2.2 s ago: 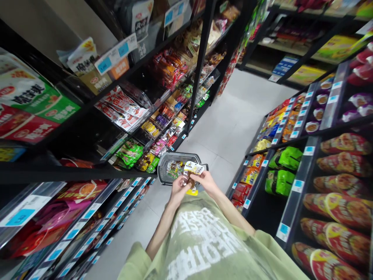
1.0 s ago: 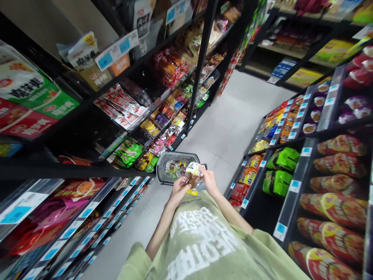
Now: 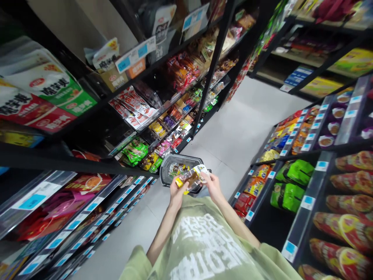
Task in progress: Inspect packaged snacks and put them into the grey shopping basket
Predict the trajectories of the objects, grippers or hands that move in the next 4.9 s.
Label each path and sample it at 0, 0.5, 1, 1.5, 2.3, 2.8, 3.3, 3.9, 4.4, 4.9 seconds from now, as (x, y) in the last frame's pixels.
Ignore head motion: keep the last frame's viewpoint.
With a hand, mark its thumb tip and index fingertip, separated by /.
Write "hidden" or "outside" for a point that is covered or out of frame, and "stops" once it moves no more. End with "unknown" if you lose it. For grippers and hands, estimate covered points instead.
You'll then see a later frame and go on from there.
clear snack pack with yellow and white ends: (193, 178) (183, 180) (175, 178) (180, 173) (186, 181) (163, 174) hidden hidden hidden hidden
left hand: (188, 182)/(183, 177) (174, 175)/(173, 173) (171, 174)/(180, 170) (176, 173)/(167, 168) (184, 186)/(183, 182) (165, 171)/(163, 173) (171, 172)/(170, 172) (172, 184)/(172, 185) (187, 180)/(186, 181) (184, 179)/(184, 178)
right hand: (201, 173)/(198, 175) (190, 185)/(189, 183) (187, 189)/(177, 188) (187, 179)/(187, 176) (188, 172)/(189, 173) (202, 181)/(201, 184) (214, 194)/(214, 198) (216, 190)/(215, 192) (210, 178)/(212, 177) (204, 178)/(199, 175)

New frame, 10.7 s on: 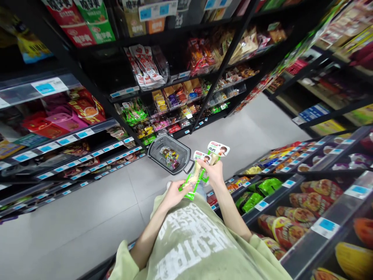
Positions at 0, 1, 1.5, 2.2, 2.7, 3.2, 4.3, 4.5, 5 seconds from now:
green chicken foot snack pack: (195, 175) (194, 175) (192, 173) (197, 176) (196, 175) (196, 174) (188, 167) (185, 166) (186, 171)
green chicken foot snack pack: (211, 162) (209, 166) (207, 168) (208, 168) (207, 168) (208, 168) (202, 165) (199, 165) (202, 163)
left hand: (193, 187)/(193, 186) (188, 184)/(190, 186) (190, 182)/(189, 182) (195, 190)/(194, 186) (196, 189)/(193, 185) (191, 183)/(191, 183) (182, 184)/(185, 171) (180, 181)/(184, 172) (184, 181)/(189, 174)
right hand: (197, 161)/(203, 160) (197, 167)/(200, 161) (196, 167)/(197, 162) (197, 169)/(198, 165) (196, 169)/(197, 164) (197, 167)/(198, 162) (191, 164)/(192, 160) (193, 160)/(192, 158) (190, 162)/(191, 158)

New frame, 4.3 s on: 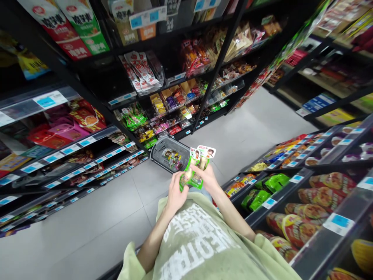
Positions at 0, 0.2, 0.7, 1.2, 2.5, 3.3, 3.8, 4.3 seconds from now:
green chicken foot snack pack: (189, 169) (185, 168) (187, 173) (187, 174) (184, 180) (181, 181) (184, 178) (184, 182)
green chicken foot snack pack: (202, 166) (199, 166) (202, 164) (201, 167) (201, 174) (195, 174) (199, 170) (197, 169)
left hand: (184, 186)/(185, 174) (182, 183)/(184, 174) (185, 183)/(189, 176) (187, 179)/(187, 174) (188, 180)/(185, 174) (186, 178)/(179, 176) (185, 177)/(181, 173) (182, 176)/(180, 173)
right hand: (191, 166)/(192, 161) (192, 162)/(192, 159) (190, 164)/(190, 160) (187, 170)/(189, 163) (190, 176)/(192, 171) (185, 175)/(187, 171) (187, 172)/(190, 167) (186, 171)/(188, 166)

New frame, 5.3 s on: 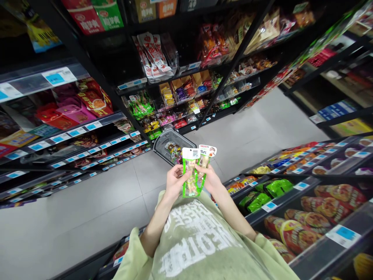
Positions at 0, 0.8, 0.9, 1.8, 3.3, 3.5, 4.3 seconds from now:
green chicken foot snack pack: (191, 172) (186, 168) (191, 165) (224, 137) (169, 130) (156, 129) hidden
green chicken foot snack pack: (203, 166) (202, 163) (206, 158) (231, 127) (194, 136) (190, 140) (184, 130)
left hand: (192, 172)/(188, 169) (189, 171)/(192, 168) (196, 171)/(199, 169) (231, 150)/(220, 141) (173, 134)/(174, 137) (158, 132)/(160, 136) (178, 130)/(183, 139)
right hand: (194, 165)/(194, 159) (195, 166)/(195, 161) (194, 166)/(194, 160) (224, 124)/(219, 128) (189, 127)/(189, 128) (186, 134)/(188, 134) (188, 121)/(187, 125)

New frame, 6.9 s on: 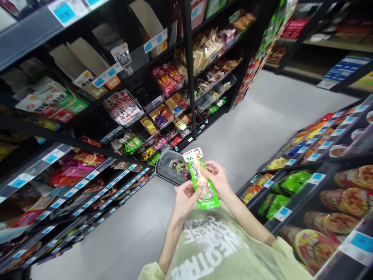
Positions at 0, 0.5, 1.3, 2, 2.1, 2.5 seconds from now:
left hand: (204, 191)/(201, 187) (206, 194)/(203, 190) (207, 200)/(199, 198) (198, 196)/(198, 196) (198, 198)/(199, 197) (197, 199)/(193, 203)
right hand: (200, 170)/(203, 166) (203, 172)/(208, 168) (207, 178)/(210, 171) (208, 181)/(209, 177) (208, 182)/(209, 178) (206, 178)/(207, 176)

